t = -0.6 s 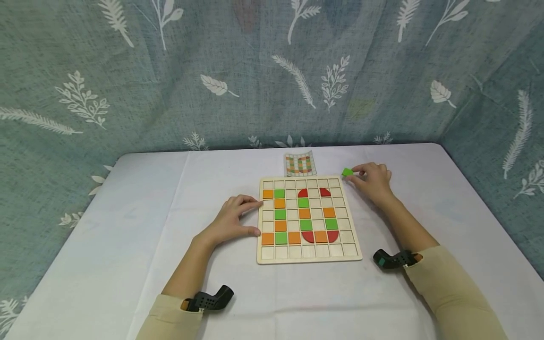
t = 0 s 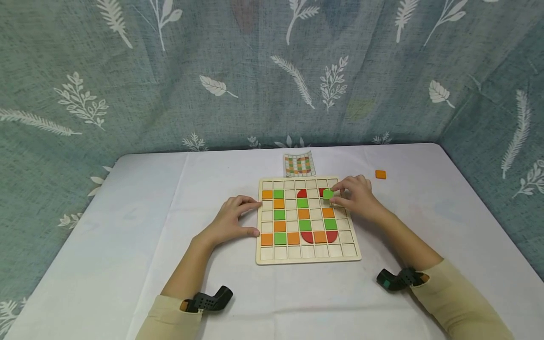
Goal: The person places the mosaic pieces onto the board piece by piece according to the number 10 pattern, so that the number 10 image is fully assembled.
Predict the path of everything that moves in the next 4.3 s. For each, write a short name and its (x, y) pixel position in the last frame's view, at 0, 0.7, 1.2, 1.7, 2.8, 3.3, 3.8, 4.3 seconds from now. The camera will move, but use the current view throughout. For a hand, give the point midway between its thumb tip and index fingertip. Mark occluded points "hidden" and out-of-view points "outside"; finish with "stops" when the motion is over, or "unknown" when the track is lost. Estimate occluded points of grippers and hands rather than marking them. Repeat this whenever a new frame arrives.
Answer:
orange square mosaic tile: (381, 175) (381, 175) (381, 174) (381, 174) (360, 175) (331, 181) (314, 189) (313, 191)
right hand: (321, 196) (321, 198) (341, 180) (368, 172) (352, 177) (324, 182) (305, 189) (304, 191)

